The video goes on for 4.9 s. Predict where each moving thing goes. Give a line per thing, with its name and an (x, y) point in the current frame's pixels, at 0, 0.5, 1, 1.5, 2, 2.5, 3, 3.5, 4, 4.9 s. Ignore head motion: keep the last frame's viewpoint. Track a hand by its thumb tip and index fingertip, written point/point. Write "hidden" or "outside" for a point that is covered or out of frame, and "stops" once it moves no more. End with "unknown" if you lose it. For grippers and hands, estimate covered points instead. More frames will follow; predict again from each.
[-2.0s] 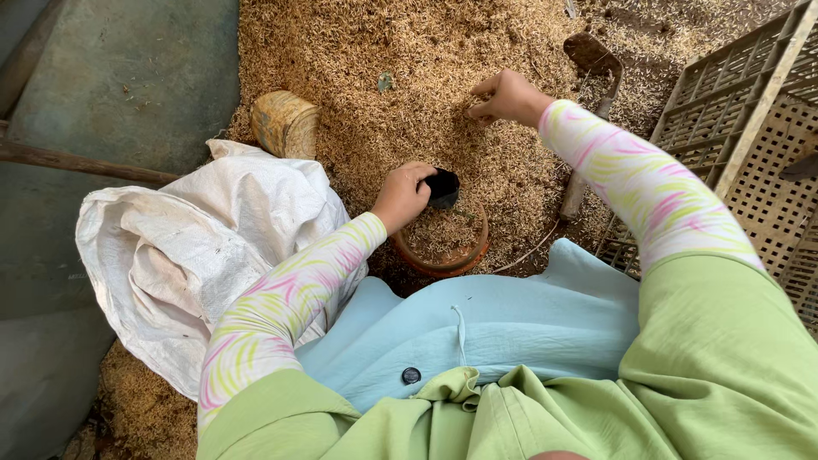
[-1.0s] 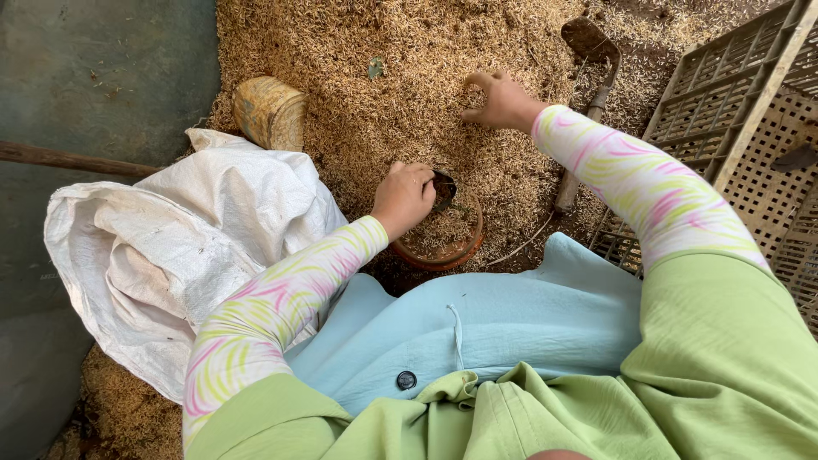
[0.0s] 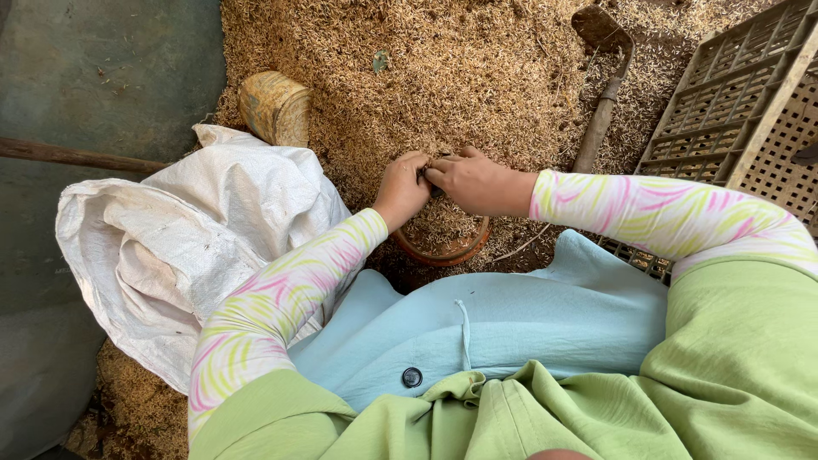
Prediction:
left hand: (423, 177)/(431, 164) (451, 201)/(441, 182) (429, 179)/(430, 168) (422, 181)/(427, 160) (422, 178)/(430, 159) (420, 178)/(431, 163) (430, 198)/(430, 178) (410, 205)/(422, 184) (408, 194)/(419, 183) (425, 192)/(432, 205)
right hand: (455, 189)/(434, 175) (450, 102)/(445, 82) (459, 102)/(456, 84) (457, 140)/(446, 140) (447, 163)/(435, 151) (449, 193)/(440, 190) (475, 132)/(461, 107) (454, 151)/(441, 141) (437, 174)/(429, 165) (442, 190)/(423, 178)

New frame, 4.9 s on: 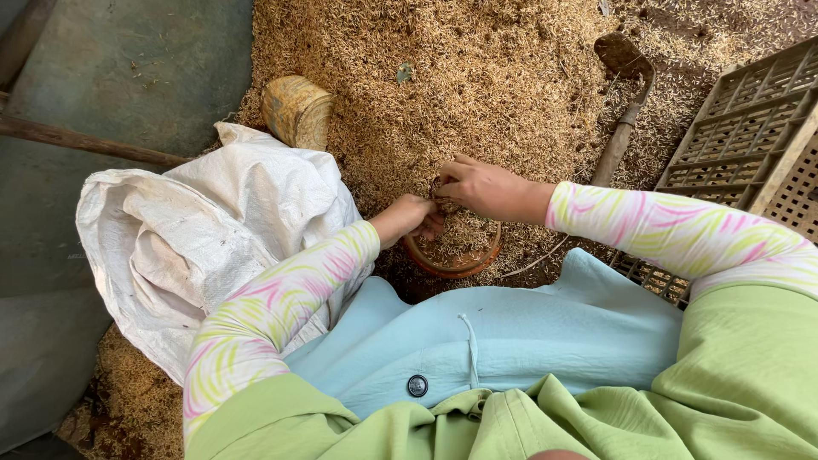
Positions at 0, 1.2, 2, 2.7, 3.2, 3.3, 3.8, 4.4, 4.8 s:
small black plastic seedling bag: (445, 202) (451, 197) (452, 212) (449, 211) (444, 203) (443, 207) (442, 205) (441, 200) (469, 177)
left hand: (436, 204)/(443, 217) (432, 213)/(436, 193) (444, 215)/(454, 229) (448, 215)/(458, 231) (436, 213)/(451, 227) (437, 213)/(450, 226) (440, 213)/(444, 231) (433, 188)/(423, 200) (454, 160)/(437, 183)
right hand: (455, 203)/(437, 189) (486, 154)/(468, 130) (461, 205)/(443, 196) (465, 211)/(442, 201) (453, 210)/(437, 205) (457, 215)/(444, 210) (452, 201)/(434, 199) (443, 191)/(446, 185) (478, 161)/(488, 168)

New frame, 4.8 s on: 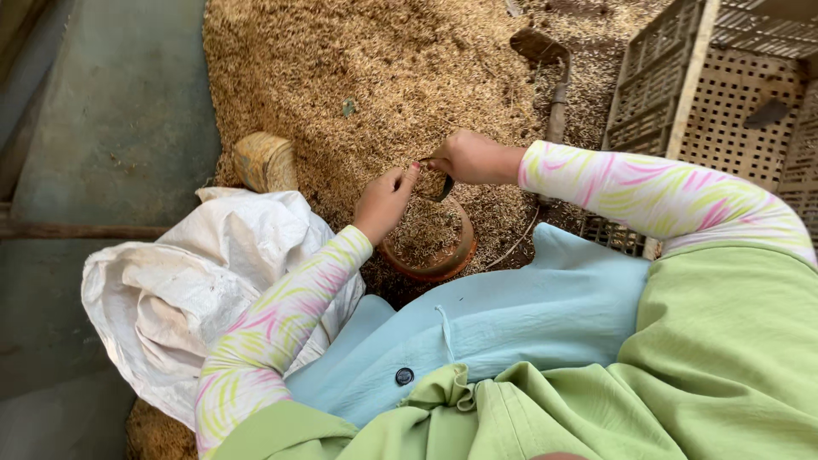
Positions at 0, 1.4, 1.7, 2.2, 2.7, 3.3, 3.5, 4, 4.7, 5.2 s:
small black plastic seedling bag: (432, 183) (753, 235) (755, 235) (764, 232) stops
bunch of folded black plastic bags: hidden hidden hidden hidden hidden hidden hidden hidden (239, 387) (104, 393)
left hand: (412, 171)/(404, 195) (340, 240)/(343, 240) (335, 239)/(334, 238) (288, 222)/(281, 235) (333, 188)/(331, 185) (331, 223)/(331, 214) (266, 240)/(266, 229) (274, 247)/(276, 233) (268, 279)/(251, 263) (147, 323)/(119, 323)
right hand: (435, 167)/(447, 171) (764, 237)/(760, 244) (756, 239)/(765, 251) (777, 226)/(778, 223) (587, 87)/(585, 80) (475, 200)/(470, 196) (505, 187)/(499, 183) (494, 223)/(484, 216) (566, 215)/(556, 204) (520, 210)/(510, 199)

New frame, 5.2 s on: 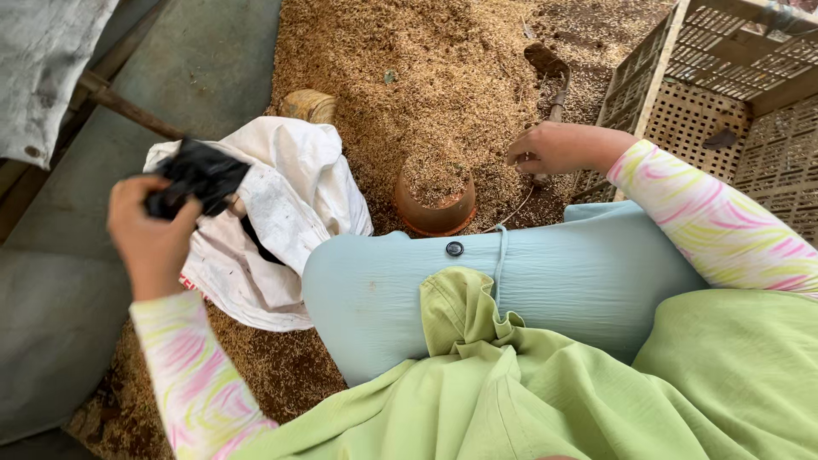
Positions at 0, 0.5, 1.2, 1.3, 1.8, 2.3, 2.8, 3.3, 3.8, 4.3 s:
bunch of folded black plastic bags: (199, 178) (370, 125) (356, 133) stops
small black plastic seedling bag: hidden hidden (409, 133) (418, 135) (429, 139) (425, 131) (417, 135) (423, 139) (428, 153) (431, 175)
left hand: (193, 203)/(172, 196) (379, 130)/(374, 114) (401, 120)/(411, 112) (408, 126)/(413, 108) (420, 133)/(416, 109) (424, 139)/(409, 116) (414, 138)/(405, 126) (417, 145)/(413, 125) (411, 160)/(416, 145) (429, 174)/(422, 162)
right hand: (517, 172)/(509, 165) (496, 170)/(491, 167) (430, 124)/(426, 127) (432, 124)/(427, 127) (435, 133)/(432, 132) (428, 130)/(432, 124) (424, 132)/(431, 121) (426, 142)/(432, 125) (433, 144)/(438, 143) (426, 141)/(422, 107)

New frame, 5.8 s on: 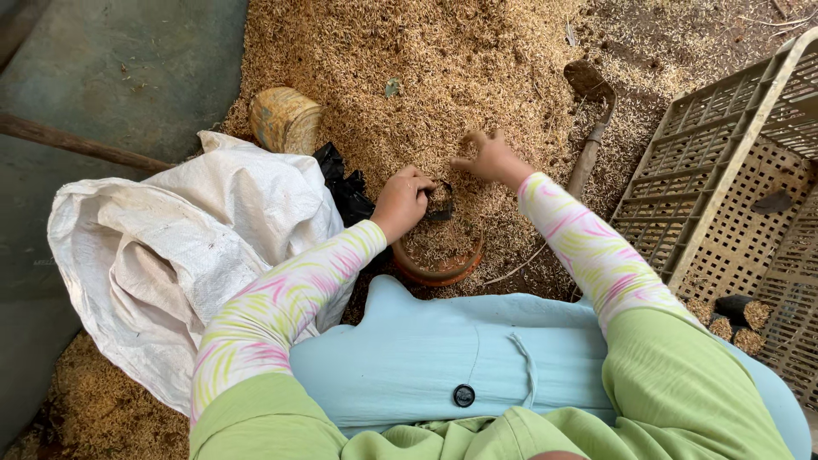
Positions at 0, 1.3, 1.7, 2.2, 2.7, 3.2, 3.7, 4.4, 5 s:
small black plastic seedling bag: (438, 201) (435, 202) (435, 203) (433, 203) (423, 206) (434, 209) (432, 206) (429, 216) (438, 209)
left hand: (422, 193)/(431, 189) (426, 208)/(425, 192) (433, 222)/(427, 204) (421, 202)/(422, 208) (419, 197)/(412, 206) (430, 217)/(429, 237) (431, 216)/(441, 234) (428, 213)/(434, 232) (425, 205)/(418, 215)
right hand: (457, 159)/(468, 137) (458, 157)/(444, 161) (453, 166)/(450, 144) (430, 194)/(419, 172) (438, 216)/(431, 211) (456, 175)/(448, 153) (447, 172)/(440, 162) (438, 210)/(430, 209) (457, 168)/(450, 154)

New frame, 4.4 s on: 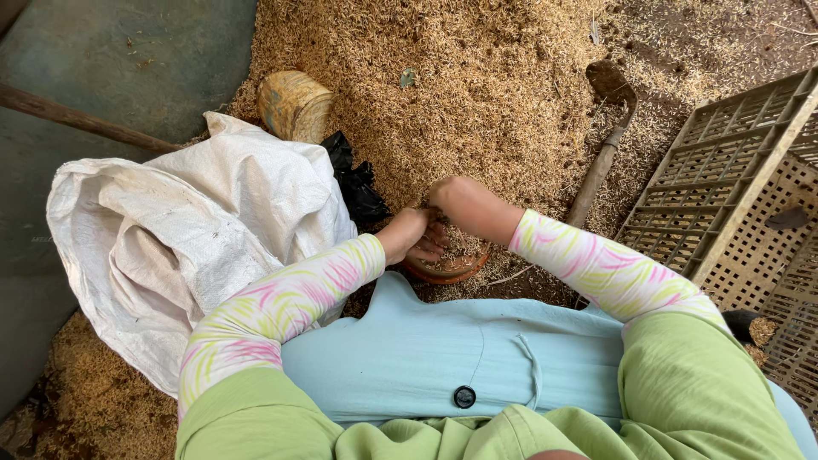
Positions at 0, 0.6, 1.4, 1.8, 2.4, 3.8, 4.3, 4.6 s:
left hand: (436, 209)/(440, 229) (433, 201)/(425, 210) (427, 198)/(428, 215) (427, 197)/(427, 213) (428, 195)/(418, 213) (435, 219)/(444, 193) (440, 221)/(451, 196) (433, 197)/(419, 189)
right hand: (447, 207)/(439, 206) (468, 164)/(461, 150) (455, 215)/(436, 201) (448, 209)/(435, 197) (451, 210)/(437, 203) (522, 153)/(512, 126) (464, 297)/(456, 292) (453, 200)/(441, 187)

